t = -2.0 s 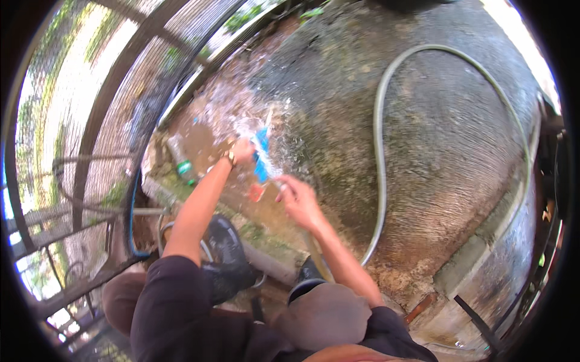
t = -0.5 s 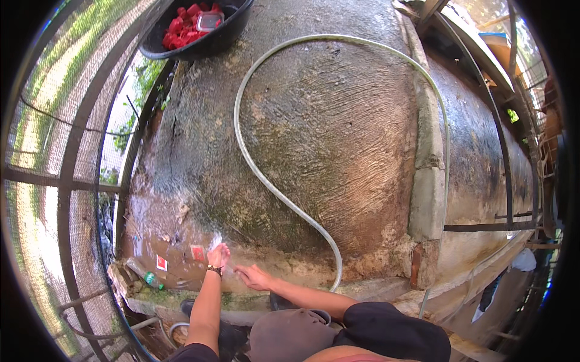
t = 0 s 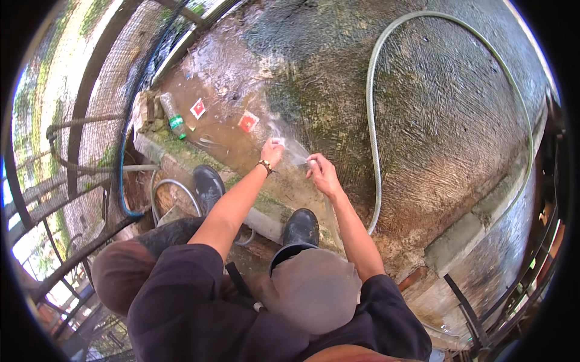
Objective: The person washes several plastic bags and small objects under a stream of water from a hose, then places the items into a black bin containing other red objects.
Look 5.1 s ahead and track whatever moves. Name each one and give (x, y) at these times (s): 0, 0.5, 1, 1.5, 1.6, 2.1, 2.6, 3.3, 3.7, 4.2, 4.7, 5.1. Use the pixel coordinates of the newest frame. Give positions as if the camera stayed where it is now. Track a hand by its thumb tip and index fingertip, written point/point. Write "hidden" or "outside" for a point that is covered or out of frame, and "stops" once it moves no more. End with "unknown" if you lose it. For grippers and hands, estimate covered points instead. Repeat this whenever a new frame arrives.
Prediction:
pale garden hose: (372, 127) (378, 133) (383, 117) (375, 96) (377, 100) (382, 113) (368, 110) (375, 114) (376, 116) (378, 118) (381, 115) (378, 109)
small thin pale stick: (280, 142) (251, 145) (212, 149) (164, 156) (153, 168) (293, 107) (261, 118) (164, 208) (170, 201) stops
left hand: (280, 145)/(278, 142) (282, 117)/(281, 116) (263, 114)/(260, 114) (160, 150)/(165, 145) (147, 181)/(151, 177) (294, 107)/(295, 108) (252, 115)/(254, 116) (155, 217)/(157, 215) (166, 207)/(168, 205) (170, 205)/(172, 201) (172, 210)/(173, 205) (168, 214)/(170, 209)
right hand: (313, 162)/(309, 161) (318, 152)/(317, 150) (367, 150)/(368, 165) (362, 116)/(366, 130) (351, 113)/(355, 130) (303, 142)/(302, 159) (302, 123)/(307, 137) (307, 120)/(309, 134) (317, 118)/(316, 131) (296, 130)/(301, 142) (285, 138)/(290, 144) (280, 130)/(284, 140)

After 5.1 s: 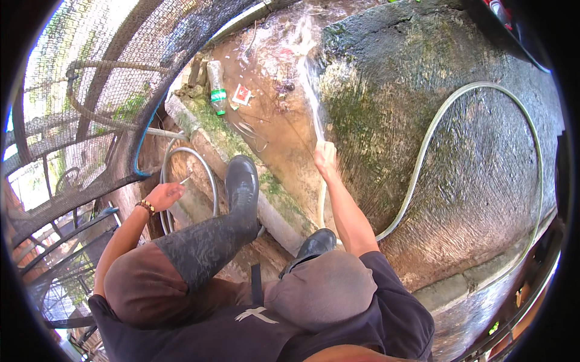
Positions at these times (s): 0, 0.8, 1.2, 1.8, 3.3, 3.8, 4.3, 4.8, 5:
pale garden hose: (422, 154) (425, 151) (431, 137) (438, 104) (423, 119) (440, 75) (444, 102) (442, 103) (442, 98)
small thin pale stick: (184, 181) (188, 176) (209, 154) (212, 154) (239, 125) hidden hidden hidden hidden
left hand: (180, 195)/(182, 189) (185, 183)/(186, 177) (206, 156)/(209, 154) (209, 158)/(212, 157) (233, 120)/(235, 118) (302, 51)/(299, 35) (288, 48)/(292, 30) (258, 69)/(259, 57) (279, 41)/(278, 33)
right hand: (321, 140)/(321, 150) (321, 112)/(321, 123) (327, 64)/(329, 76) (319, 32)/(322, 39) (289, 41)/(294, 49) (319, 24)/(326, 36) (296, 43)/(296, 47) (278, 57)/(287, 64) (279, 49)/(284, 56)

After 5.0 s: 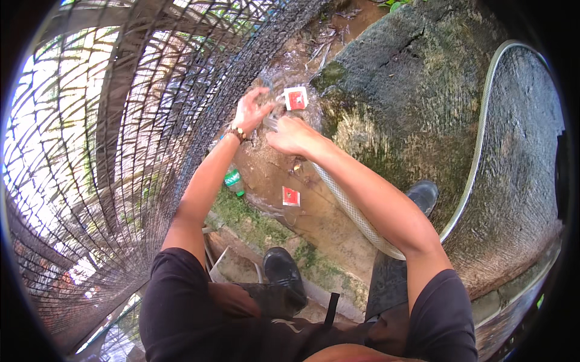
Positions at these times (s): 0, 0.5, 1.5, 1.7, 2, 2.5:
pale garden hose: (477, 158) (479, 156) (473, 151) (476, 147) (483, 157) (509, 117)
blue plastic wrapper: (227, 135) (227, 135) (279, 116) (282, 114) (283, 75) (315, 132)
red and white sachet: (295, 99) (287, 101) (271, 107) (271, 104) (288, 71) (284, 119)
left hand: (274, 106)/(268, 93) (305, 94)/(271, 80) (275, 121)/(267, 108) (277, 120)/(275, 107) (286, 90)/(286, 91) (308, 137)/(307, 142)
right hand: (275, 138)/(284, 136) (322, 118)/(326, 115) (285, 141)/(295, 140) (285, 136)/(294, 137) (279, 124)/(280, 127) (437, 215)/(432, 189)

